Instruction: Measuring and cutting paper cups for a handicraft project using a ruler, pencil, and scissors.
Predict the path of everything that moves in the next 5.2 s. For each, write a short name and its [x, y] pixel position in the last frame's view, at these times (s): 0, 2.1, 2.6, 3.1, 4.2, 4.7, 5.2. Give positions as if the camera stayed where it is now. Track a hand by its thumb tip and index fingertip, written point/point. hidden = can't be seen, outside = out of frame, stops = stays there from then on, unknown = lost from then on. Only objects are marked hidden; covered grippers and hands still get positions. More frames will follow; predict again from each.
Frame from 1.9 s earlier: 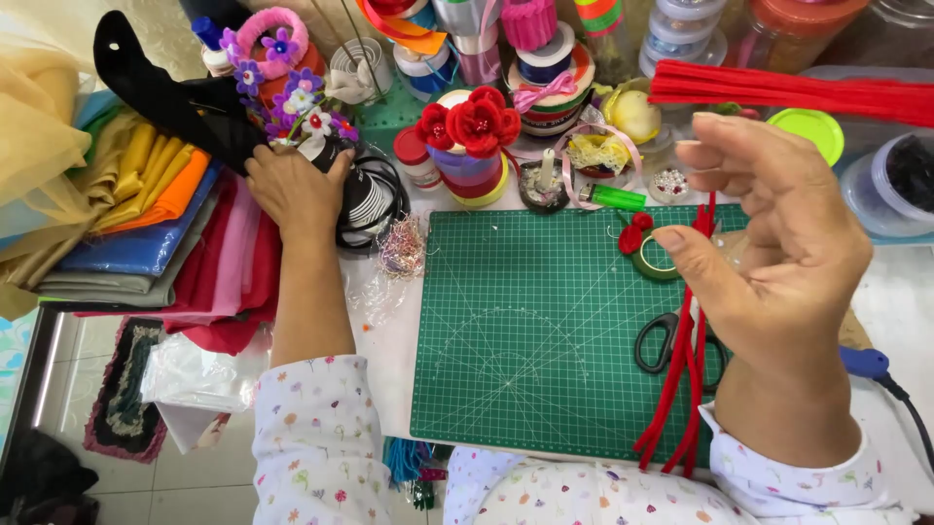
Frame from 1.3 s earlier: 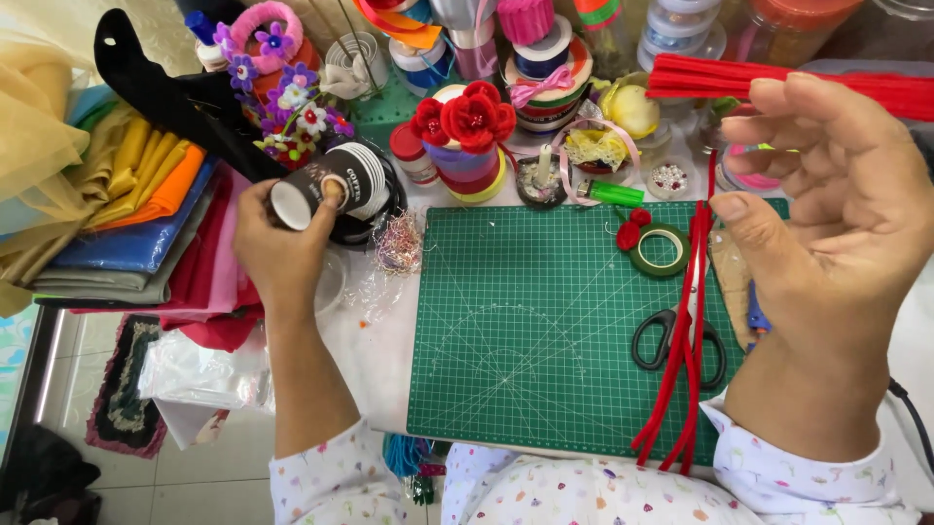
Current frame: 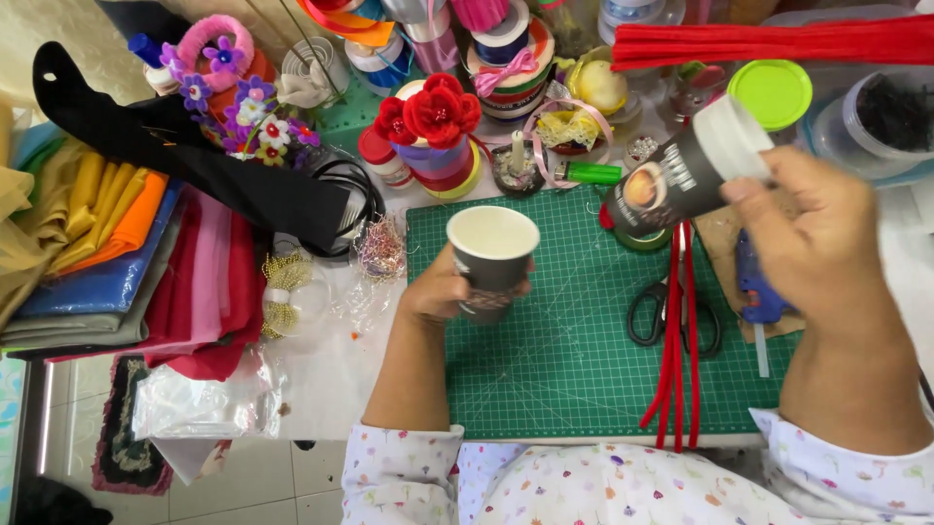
black paper coffee cup: [492, 262] [596, 329] [540, 211] [591, 137] [574, 155] [570, 151] [565, 150]
stack of black paper coffee cups: [689, 169] [576, 249] stops
left hand: [467, 291]/[518, 232] [559, 360]/[572, 326] [510, 249]/[530, 224] [550, 164]/[568, 134] [543, 171]/[555, 167] [552, 171]/[557, 143] [558, 171]/[555, 140]

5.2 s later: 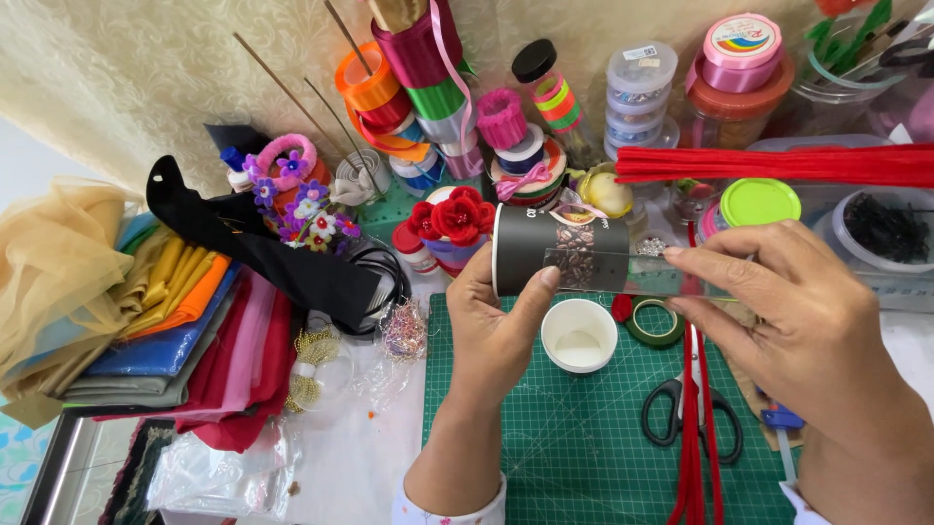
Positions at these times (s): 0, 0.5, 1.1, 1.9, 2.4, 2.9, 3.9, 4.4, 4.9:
clear plastic ruler: [741, 283] [741, 284] [739, 282] [741, 280] [742, 280] [741, 280] [739, 264] stops
right hand: [672, 302]/[680, 253] [671, 304]/[678, 253] [674, 303]/[677, 254] [675, 299]/[676, 253] [676, 299]/[677, 255] [677, 298]/[677, 254] [677, 285]/[673, 245] [674, 282]/[668, 248] [669, 285]/[669, 251]

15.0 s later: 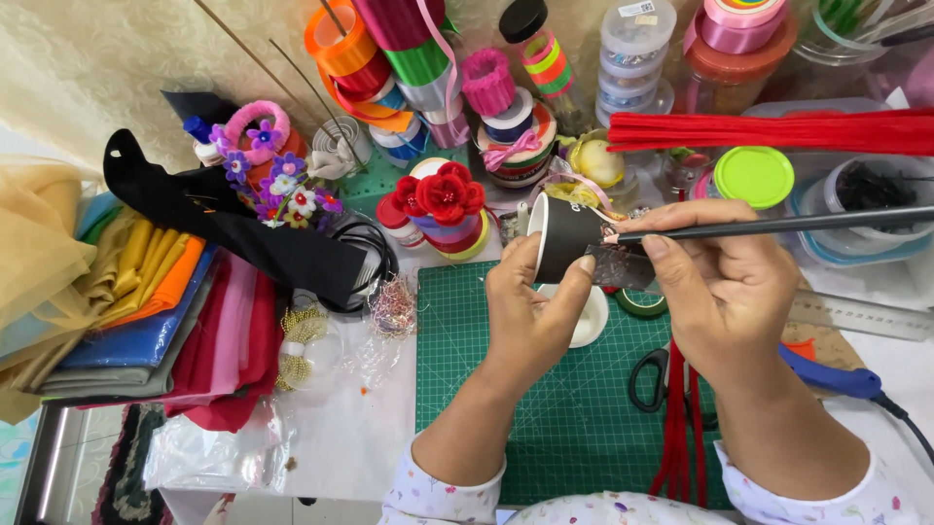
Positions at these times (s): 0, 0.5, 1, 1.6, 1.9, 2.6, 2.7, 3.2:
clear plastic ruler: [800, 306] [803, 322] [798, 322] [796, 322] [796, 322] [794, 320] [792, 319] [736, 308]
black pencil: [773, 225] [777, 222] [776, 223] [775, 219] [775, 219] [775, 221] [776, 222] [890, 166]
right hand: [652, 233]/[655, 225] [652, 235]/[649, 226] [646, 235]/[644, 227] [644, 235]/[646, 224] [646, 233]/[649, 225] [647, 236]/[649, 225] [649, 233]/[651, 223] [882, 202]/[827, 199]

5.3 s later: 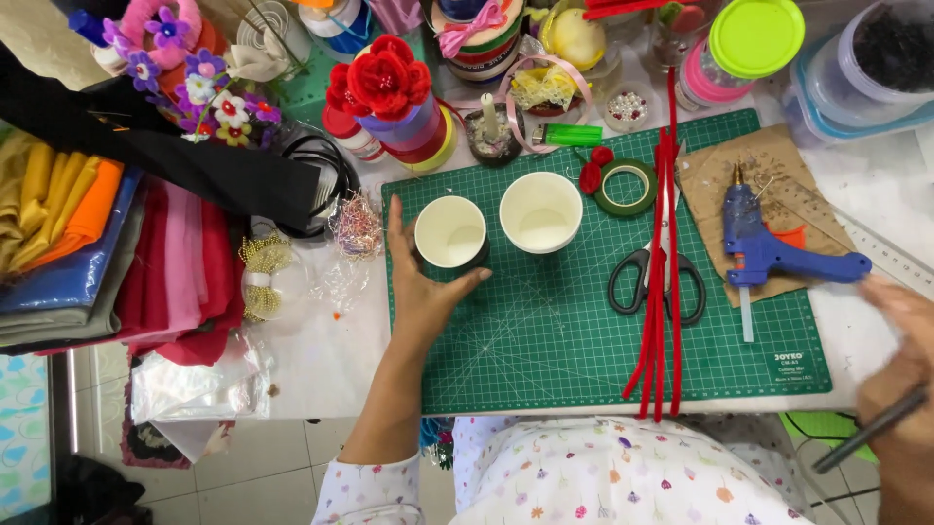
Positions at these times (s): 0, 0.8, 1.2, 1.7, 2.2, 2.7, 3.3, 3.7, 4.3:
black paper coffee cup: [452, 236] [398, 243] [420, 247] [420, 247] [420, 247] [420, 247] [420, 247] [420, 247] [458, 241]
stack of black paper coffee cups: [541, 216] [461, 157] stops
black pencil: [876, 426] [479, 191] [707, 79] [771, 69] [834, 95] [843, 111] [751, 110] [725, 167] [594, 248]
small jar with lime green lid: [750, 42] [750, 42] [750, 42] [754, 38] [785, 61] [775, 79] [723, 99] [704, 98] [704, 98]
small jar with pink lid: [708, 79] [708, 79] [708, 79] [708, 79] [716, 72] [694, 68] [549, 259] [553, 249] [553, 249]
left hand: [487, 272]/[389, 199] [448, 249]/[341, 222] [454, 285]/[332, 256] [677, 175]/[641, 104] [727, 133]/[686, 36] [713, 108]/[665, 36] [574, 293]/[518, 235] [461, 300]/[423, 304] [486, 270]/[438, 223]
right hand: [835, 348]/[827, 295] [466, 178]/[454, 174] [662, 105]/[682, 42] [765, 77]/[763, 51] [818, 108]/[805, 78] [823, 125]/[807, 93] [742, 132]/[742, 102] [739, 144]/[692, 104] [595, 250]/[565, 219]

